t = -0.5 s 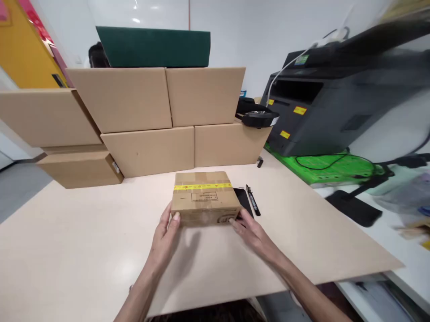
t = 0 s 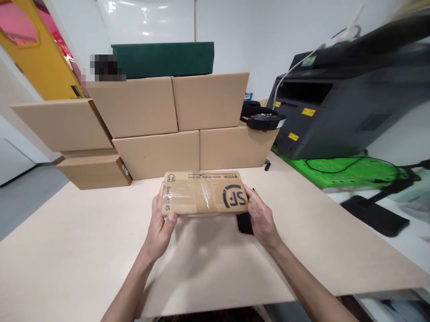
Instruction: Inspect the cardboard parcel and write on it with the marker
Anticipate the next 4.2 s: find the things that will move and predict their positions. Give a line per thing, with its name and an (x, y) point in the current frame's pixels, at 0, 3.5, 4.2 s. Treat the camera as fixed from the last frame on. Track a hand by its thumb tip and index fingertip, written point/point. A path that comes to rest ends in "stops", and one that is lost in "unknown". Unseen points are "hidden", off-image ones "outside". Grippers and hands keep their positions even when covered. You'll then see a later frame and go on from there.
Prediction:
small cardboard parcel with yellow tape: (205, 193) (219, 241) outside
left hand: (174, 209)/(170, 185) (201, 259)/(192, 219) outside/(163, 296)
right hand: (249, 201)/(239, 183) outside outside/(279, 315)

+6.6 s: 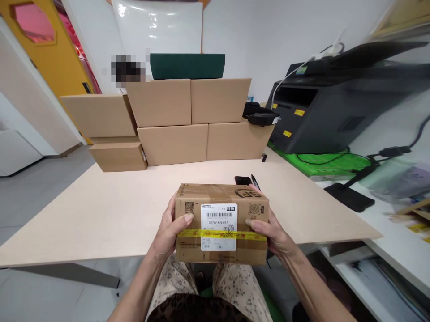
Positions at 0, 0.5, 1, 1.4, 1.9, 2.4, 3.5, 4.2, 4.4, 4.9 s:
small cardboard parcel with yellow tape: (221, 224) (222, 219) (215, 218) (215, 217) (221, 210) (222, 214) (224, 211) (234, 211) (240, 213) (245, 213)
left hand: (191, 214)/(187, 188) (195, 223)/(183, 183) (208, 244)/(193, 185) (208, 243)/(193, 185) (197, 255)/(181, 177) (209, 242)/(184, 178) (213, 239)/(194, 185) (239, 247)/(237, 194) (236, 253)/(229, 182) (210, 242)/(197, 177)
right hand: (250, 219)/(250, 187) (254, 223)/(253, 178) (226, 250)/(210, 192) (223, 247)/(208, 200) (248, 245)/(251, 185) (244, 243)/(228, 202) (236, 233)/(219, 199) (243, 237)/(250, 176) (260, 238)/(270, 179) (282, 233)/(286, 180)

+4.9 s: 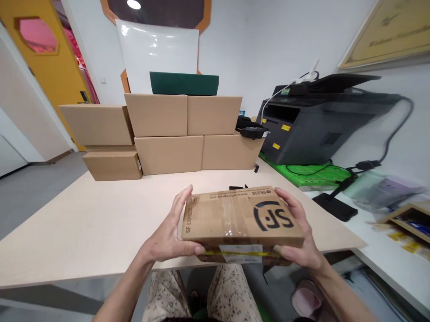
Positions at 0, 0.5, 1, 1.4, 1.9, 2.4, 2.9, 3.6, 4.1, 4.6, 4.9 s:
small cardboard parcel with yellow tape: (239, 224) (240, 222) (230, 210) (226, 211) (221, 217) (214, 206) (212, 208) (214, 212) (221, 197) (210, 214) (218, 210)
left hand: (205, 253)/(194, 187) (200, 233)/(190, 191) (190, 211)/(188, 191) (199, 234)/(193, 192) (192, 210)/(190, 196) (190, 207)/(181, 190) (196, 203)/(189, 188) (192, 202)/(187, 187) (197, 217)/(183, 200) (200, 226)/(187, 205) (206, 237)/(192, 213)
right hand: (274, 243)/(275, 191) (276, 214)/(266, 191) (258, 216)/(249, 209) (254, 209)/(245, 210) (270, 211)/(245, 199) unknown

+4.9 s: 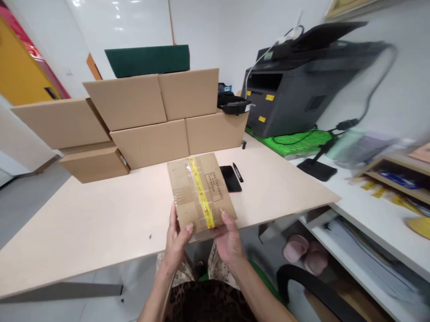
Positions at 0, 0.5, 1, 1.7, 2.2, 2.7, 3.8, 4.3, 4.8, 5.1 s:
small cardboard parcel with yellow tape: (200, 193) (192, 190) (195, 193) (181, 190) (175, 192) (204, 190) (199, 191) (198, 191) (194, 188) (196, 188)
black marker pen: (238, 172) (238, 172) (238, 172) (238, 172) (238, 166) (267, 165) (254, 208) (233, 200) (247, 182) (253, 187)
left hand: (188, 221)/(177, 201) (174, 210)/(179, 201) (174, 209)/(179, 202) (171, 211)/(164, 200) (174, 221)/(150, 196) (194, 222)/(191, 185) (181, 213)/(169, 175) (181, 214)/(170, 177) (177, 210)/(165, 177) (178, 209)/(168, 177)
right hand: (222, 211)/(218, 201) (222, 208)/(221, 189) (207, 208)/(219, 185) (241, 177)/(242, 176) (243, 172)/(244, 173) (293, 164)/(286, 172) (245, 206)/(251, 207) (226, 197)/(222, 196) (247, 185)/(244, 178) (246, 189)/(243, 183)

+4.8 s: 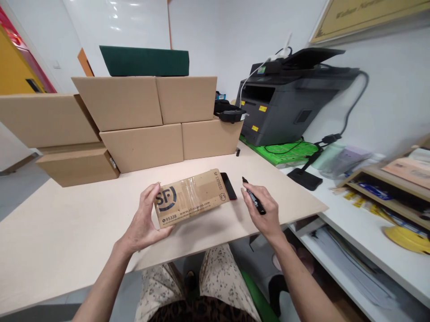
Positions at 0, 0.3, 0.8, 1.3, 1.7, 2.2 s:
small cardboard parcel with yellow tape: (191, 198) (193, 198) (188, 197) (189, 195) (186, 191) (182, 180)
black marker pen: (253, 197) (266, 206) (243, 192) hidden hidden hidden
left hand: (172, 222)/(160, 185) (172, 221)/(164, 186) (166, 217)/(165, 191) (166, 215)/(165, 191) (163, 210)/(158, 174) (164, 195)/(157, 163)
right hand: (247, 196)/(243, 188) (247, 201)/(243, 195) (246, 195)/(237, 186) (236, 190)/(233, 183) (213, 194)/(229, 178) unknown

